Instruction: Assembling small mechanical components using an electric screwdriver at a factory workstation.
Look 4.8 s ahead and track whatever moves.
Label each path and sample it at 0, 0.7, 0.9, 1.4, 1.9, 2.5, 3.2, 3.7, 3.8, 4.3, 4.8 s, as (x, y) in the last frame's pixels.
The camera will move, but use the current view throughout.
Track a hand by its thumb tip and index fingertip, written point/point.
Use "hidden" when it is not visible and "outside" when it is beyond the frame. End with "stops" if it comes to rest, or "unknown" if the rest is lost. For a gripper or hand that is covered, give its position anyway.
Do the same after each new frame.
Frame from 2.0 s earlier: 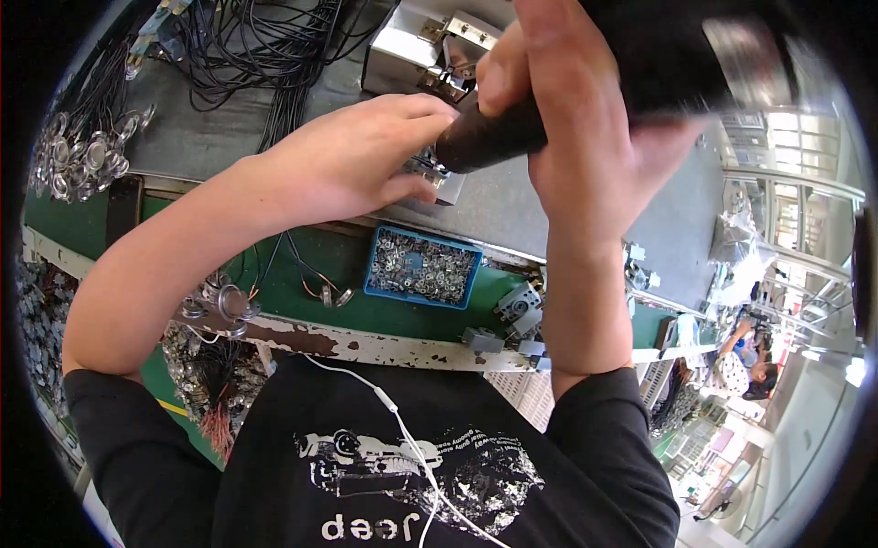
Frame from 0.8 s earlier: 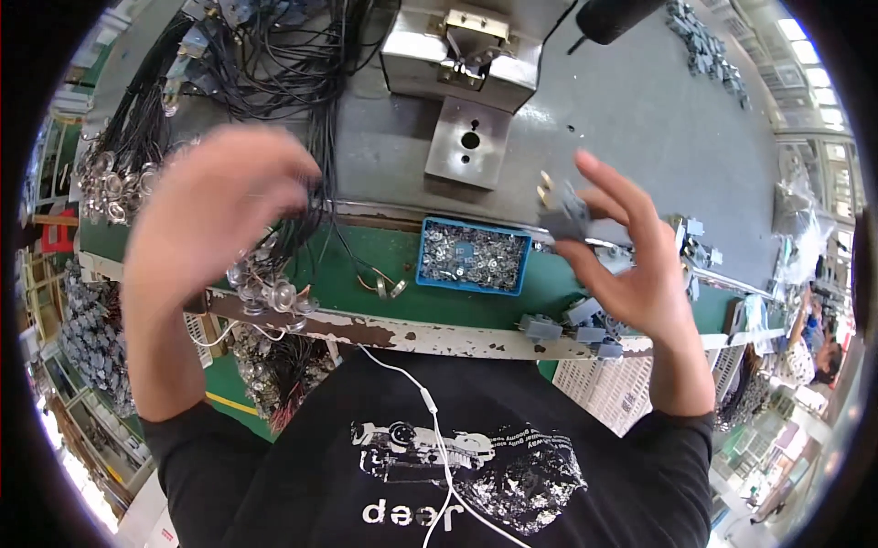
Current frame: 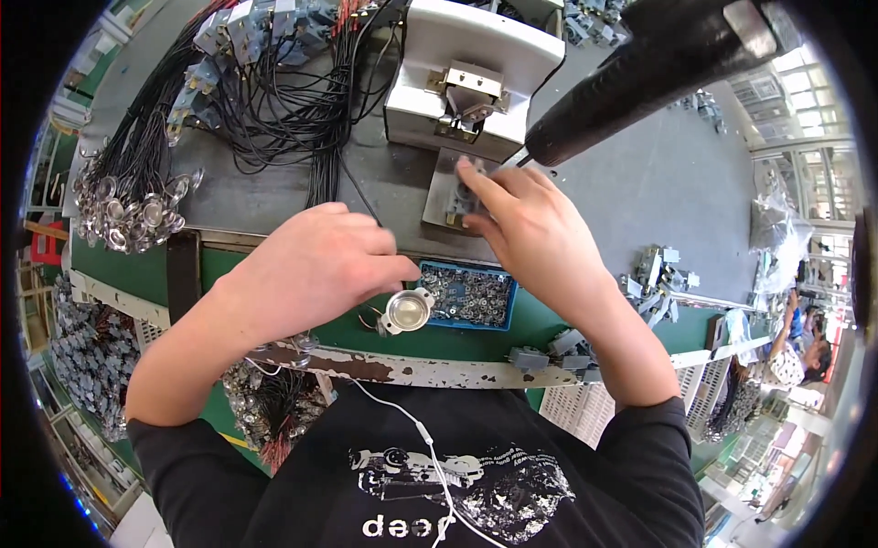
black electric screwdriver: (652, 68) (652, 68) (652, 68) (652, 68) (652, 68) (652, 68) (598, 86) (505, 40) (490, 41) (624, 56) (585, 47)
round metal capsule with black lead: (407, 310) (451, 254) (466, 235) (506, 185) (491, 240) (460, 251) (455, 188) (463, 190) stops
left hand: (373, 290)/(399, 275) (420, 288)/(420, 273) (405, 255)/(427, 241) (422, 222)/(434, 207) (423, 228)/(446, 223) (430, 270)/(445, 251) (443, 208)/(442, 186) (455, 210)/(448, 183) stops
right hand: (472, 223)/(461, 166) (466, 314)/(456, 262) (481, 279)/(465, 245) (540, 185)/(530, 150) (492, 263)/(474, 220) (485, 231)/(479, 183) outside outside outside outside (497, 3)/outside

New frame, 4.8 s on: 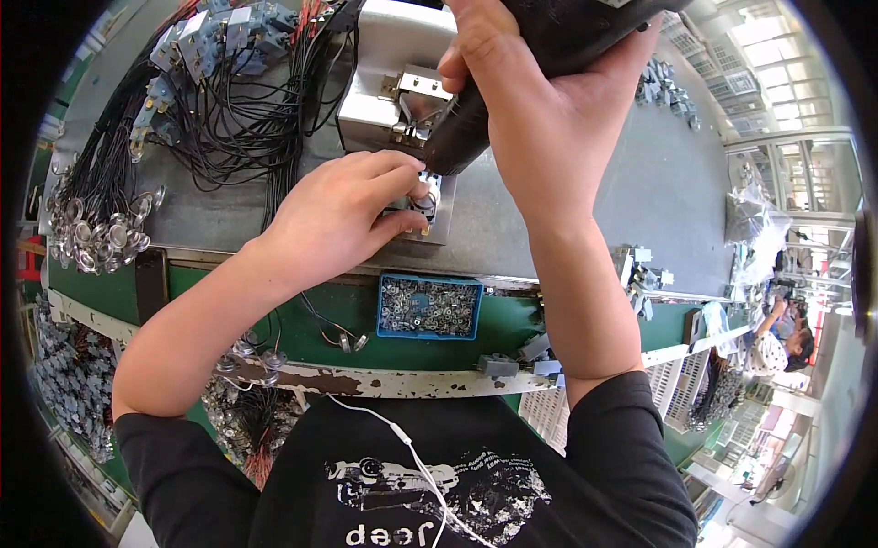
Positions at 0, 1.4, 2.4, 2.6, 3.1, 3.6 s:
black electric screwdriver: (549, 44) (612, 92) (600, 81) (553, 37) (438, 60) (622, 91)
left hand: (414, 221)/(408, 193) (405, 320)/(408, 315) (408, 218)/(404, 211) (409, 220)/(401, 212) (414, 223)/(408, 205) (415, 221)/(414, 188)
right hand: outside outside outside outside outside (500, 31)/outside

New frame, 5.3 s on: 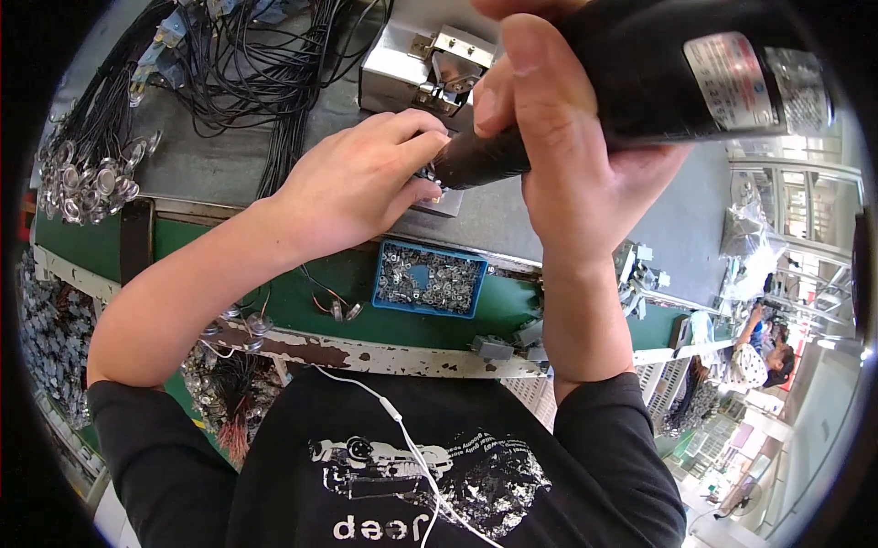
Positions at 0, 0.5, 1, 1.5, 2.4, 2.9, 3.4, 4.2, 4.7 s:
black electric screwdriver: (631, 85) (615, 112) (607, 63) stops
gray plastic switch housing: (429, 175) (422, 180) (291, 145) (155, 126) stops
gray plastic switch housing: hidden hidden (559, 285) (507, 227) (446, 171) (457, 164) (457, 164) (457, 164) (437, 164)
round metal capsule with black lead: (353, 312) (353, 312) (353, 312) (353, 312) (437, 299) (435, 288) (448, 231) (497, 211) (459, 256)
round metal capsule with black lead: (338, 310) (338, 310) (338, 310) (338, 310) (416, 302) (422, 302) (427, 303) (405, 288) (405, 288)
left hand: (424, 192)/(435, 149) (400, 212)/(439, 175) unknown
right hand: (467, 56)/(499, 8) (665, 108)/(707, 58) (557, 300)/(552, 274) (498, 227)/(491, 189) (479, 196)/(432, 153) (397, 304)/(389, 272) (414, 254)/(408, 248) (468, 226)/(467, 177) (431, 188)/(430, 152)

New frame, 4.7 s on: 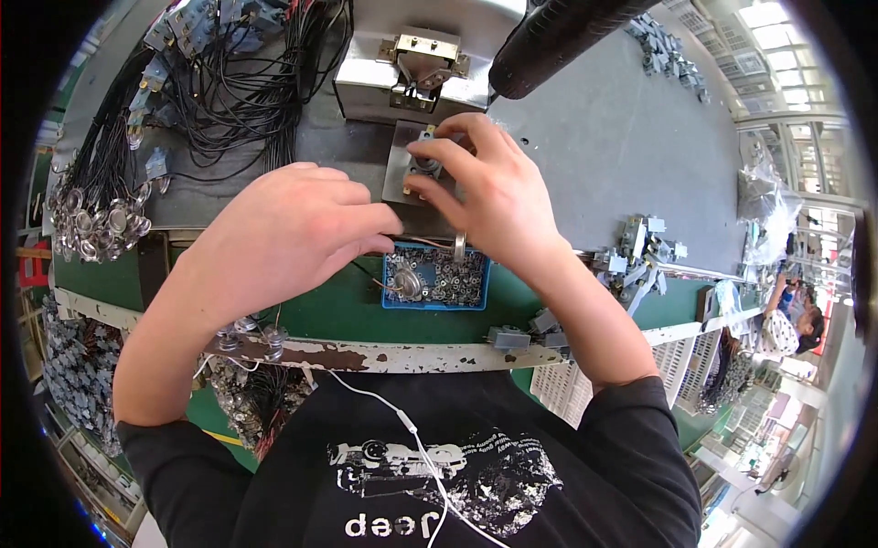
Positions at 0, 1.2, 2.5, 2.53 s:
round metal capsule with black lead: (460, 247) (472, 181) (440, 156) (438, 154)
left hand: (378, 250)/(378, 233) (399, 213)/(408, 198) (393, 202)/(407, 165) (401, 189)/(413, 154)
right hand: (425, 183)/(418, 148) (487, 167)/(460, 154) (525, 157)/(523, 123) (558, 144)/(560, 98)

